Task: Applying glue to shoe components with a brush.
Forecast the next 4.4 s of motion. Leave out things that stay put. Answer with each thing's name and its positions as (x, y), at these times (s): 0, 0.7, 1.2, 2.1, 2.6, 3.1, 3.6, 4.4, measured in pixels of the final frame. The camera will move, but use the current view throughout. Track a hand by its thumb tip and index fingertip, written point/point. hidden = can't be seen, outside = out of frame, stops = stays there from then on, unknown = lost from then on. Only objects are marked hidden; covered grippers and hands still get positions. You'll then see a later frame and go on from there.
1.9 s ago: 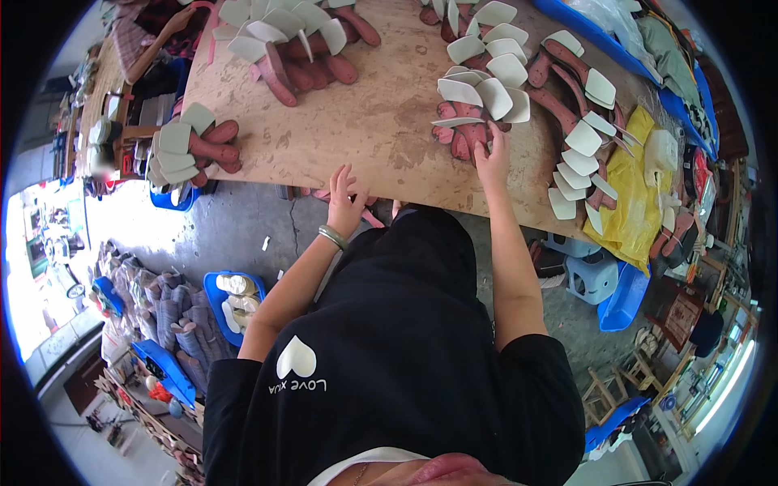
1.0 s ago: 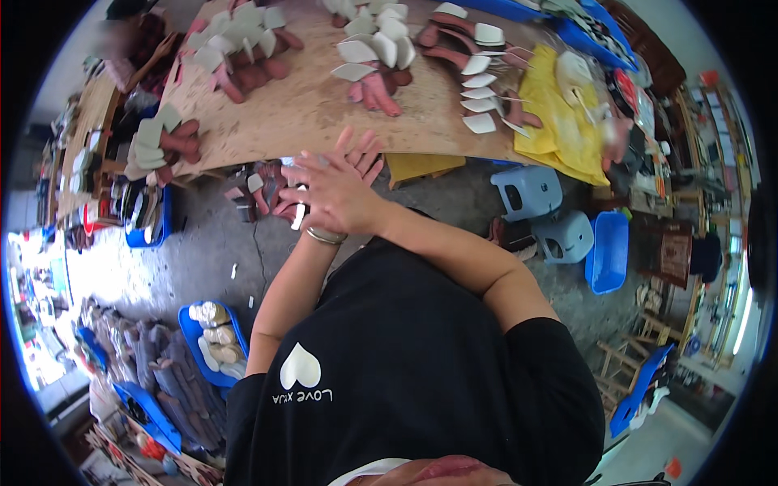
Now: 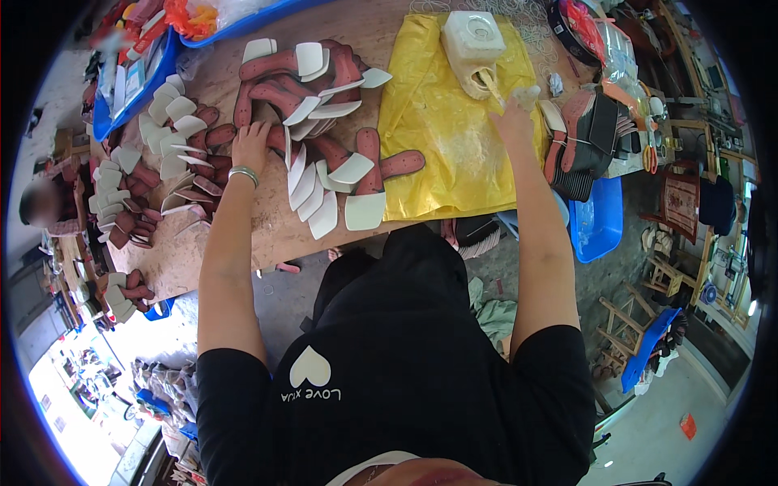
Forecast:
yellowish glue brush: (495, 92) (493, 83) (495, 86) (489, 144) (456, 160) (498, 113) (502, 86) (471, 162)
red insole with white toe pad: (275, 137) (249, 174) (353, 189) (425, 173) (432, 182) (420, 178) (387, 154) (388, 149)
left hand: (263, 149)/(266, 122) (250, 186)/(259, 175) (350, 211)/(364, 190) (432, 189)/(440, 179) (436, 198)/(449, 192) (417, 193)/(432, 184) (394, 195)/(359, 163) (391, 187)/(366, 159)
right hand: (497, 110)/(512, 103) (501, 94)/(507, 90) (501, 98)/(502, 93) (500, 151)/(492, 153) (468, 151)/(468, 142) (500, 123)/(500, 117) (505, 93)/(507, 92) (487, 168)/(483, 159)

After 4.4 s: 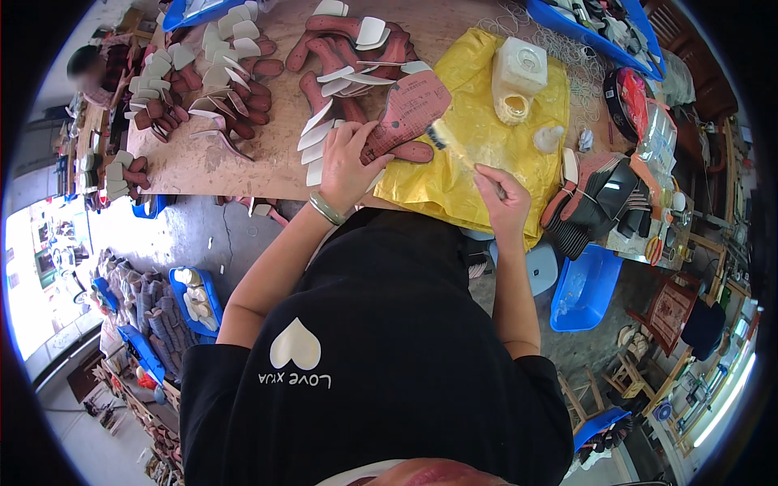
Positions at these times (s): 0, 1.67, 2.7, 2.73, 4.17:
yellowish glue brush: (459, 151) (447, 124) (267, 110) (271, 112) (252, 112)
red insole with white toe pad: (397, 122) (355, 139) (209, 183) (205, 187) (160, 179)
left hand: (388, 158)/(376, 124) (342, 181)/(327, 147) (222, 192)/(217, 191) (214, 196)/(212, 194) (164, 170)/(164, 171)
right hand: (481, 175)/(481, 167) (465, 129)/(468, 124) (293, 107)/(289, 100) (295, 112)/(293, 105) (254, 119)/(259, 113)

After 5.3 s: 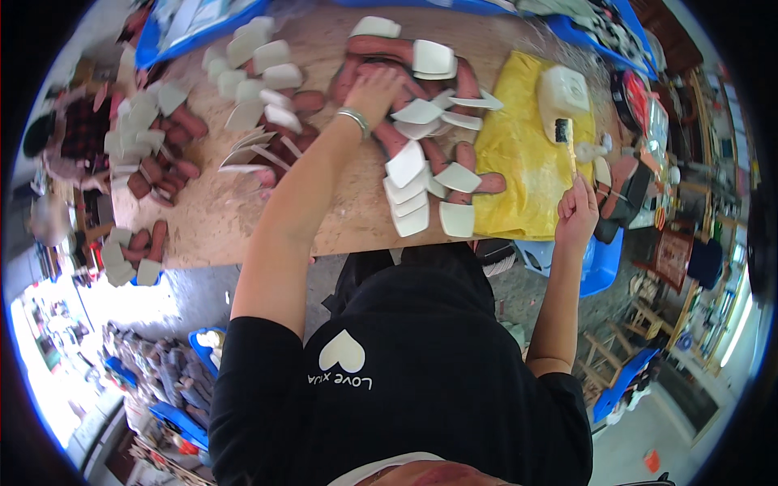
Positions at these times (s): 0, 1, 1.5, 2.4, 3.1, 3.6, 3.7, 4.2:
yellowish glue brush: (571, 153) (574, 139) (566, 137) (588, 145) (563, 139) (561, 178) (569, 160) (569, 157)
red insole with white toe pad: (396, 148) (472, 181) (517, 193) (542, 197) (528, 166) (533, 173) (535, 181) (544, 205)
left hand: (381, 97)/(398, 78) (487, 210)/(485, 194) (531, 217)/(528, 198) (547, 212)/(545, 204) (506, 202)/(504, 170) (503, 204)/(501, 172) (500, 211)/(501, 178) (496, 228)/(509, 195)
right hand: (579, 180)/(574, 171) (580, 148)/(579, 146) (572, 148)/(572, 148) (593, 159)/(592, 156) (569, 155)/(569, 154) (573, 193)/(572, 185) (577, 174)/(576, 167) (584, 170)/(582, 160)

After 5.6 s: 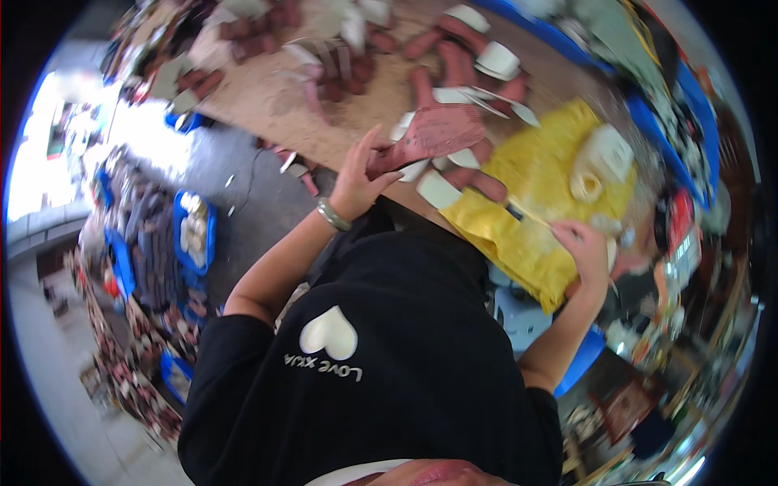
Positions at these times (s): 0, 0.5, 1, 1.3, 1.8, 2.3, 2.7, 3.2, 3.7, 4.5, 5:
yellowish glue brush: (535, 219) (509, 153) (534, 183) (556, 199) (569, 214) (575, 223) (591, 199) (590, 213) (559, 204) (593, 195) (561, 218)
red insole with white toe pad: (425, 137) (269, 119) (243, 91) (227, 82) (203, 77) stops
red insole with white toe pad: (421, 97) (421, 97) (421, 97) (421, 97) (421, 97) (431, 114) (404, 114) (525, 189) (535, 208) (518, 178) (517, 169)
left hand: (398, 172)/(383, 130) (278, 124)/(282, 124) (251, 97)/(252, 99) (225, 90)/(221, 94) (238, 87)/(238, 87) (417, 93)/(435, 85) (387, 131)/(386, 111) (515, 203)/(520, 201) (532, 221)/(533, 221) (494, 203)/(496, 166) (491, 194)/(495, 161)
right hand: (556, 230)/(556, 226) (525, 175)/(526, 168) (542, 210)/(547, 206) (558, 223)/(563, 222) (567, 241)/(571, 238) (575, 246)/(575, 245) (594, 210)/(595, 211) (589, 232)/(590, 230) (578, 230)/(581, 227) (595, 205)/(595, 206) (567, 242)/(568, 236)

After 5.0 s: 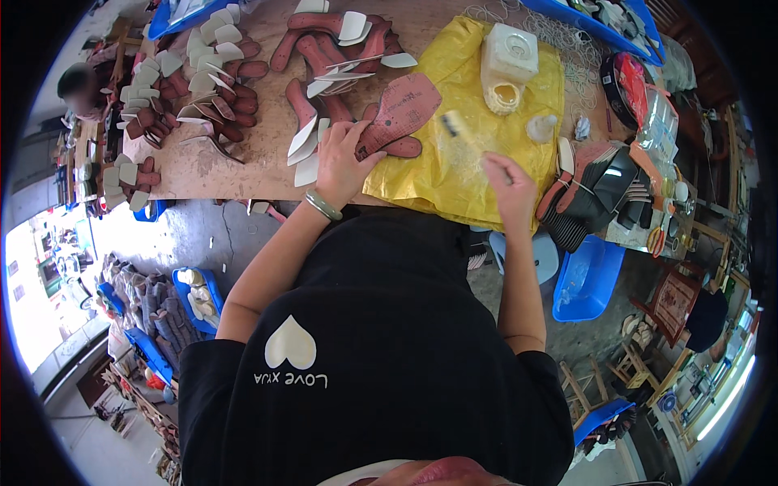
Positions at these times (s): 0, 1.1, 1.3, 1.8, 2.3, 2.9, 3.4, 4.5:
yellowish glue brush: (470, 141) (462, 108) (375, 145) (399, 107) (447, 133) (430, 121) (416, 125) (280, 87)
red insole with white toe pad: (394, 118) (385, 139) (383, 135) (371, 140) (360, 145) (353, 144) (313, 148) (170, 192)
left hand: (381, 155)/(366, 123) (353, 174)/(352, 140) (348, 173)/(346, 141) unknown
right hand: (489, 162)/(490, 155) (470, 126)/(470, 122) (422, 146)/(424, 144) (433, 129)/(434, 124) (463, 135)/(465, 134) (461, 144)/(464, 136) (432, 146)/(433, 138) (288, 97)/(298, 88)

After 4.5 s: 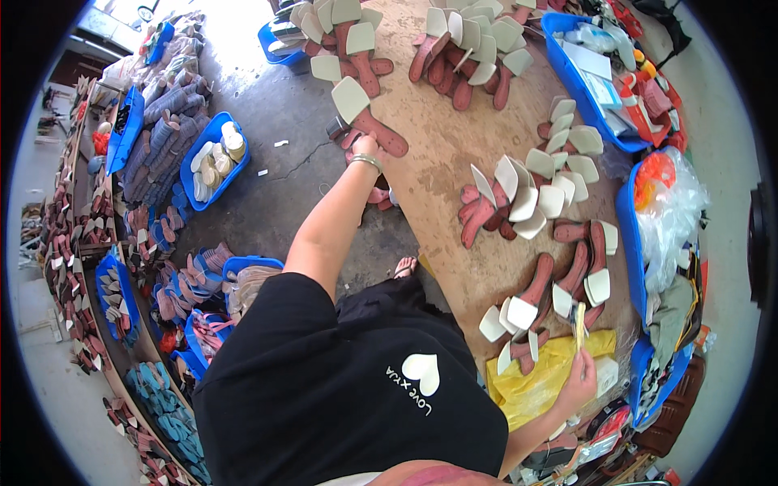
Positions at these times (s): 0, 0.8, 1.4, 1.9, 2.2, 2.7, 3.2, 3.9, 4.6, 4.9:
yellowish glue brush: (580, 330) (594, 346) (553, 410) (572, 395) (570, 396) (570, 405) (584, 411) (570, 397) (568, 420) (580, 413)
red insole with white toe pad: (365, 120) (369, 80) hidden hidden hidden hidden hidden hidden hidden hidden
red insole with white toe pad: (531, 295) (531, 295) (531, 295) (542, 296) (535, 354) (540, 381) (540, 383) (548, 361) (547, 375) (537, 385)
left hand: (374, 130)/(375, 128) (398, 93)/(394, 101) (561, 265)/(572, 268) (553, 323)/(544, 314) (537, 384)/(537, 380) (543, 404)/(541, 404) (546, 405)/(544, 402) (535, 389)/(550, 370) (529, 396)/(551, 383) (521, 402)/(546, 391)
right hand: (579, 356)/(582, 351) (588, 376)/(591, 373) (543, 429)/(544, 427) (569, 402)/(568, 401) (563, 405)/(561, 405) (560, 420)/(563, 418) (576, 418)/(579, 416) (561, 407)/(560, 406) (558, 434)/(561, 430) (573, 427)/(575, 423)

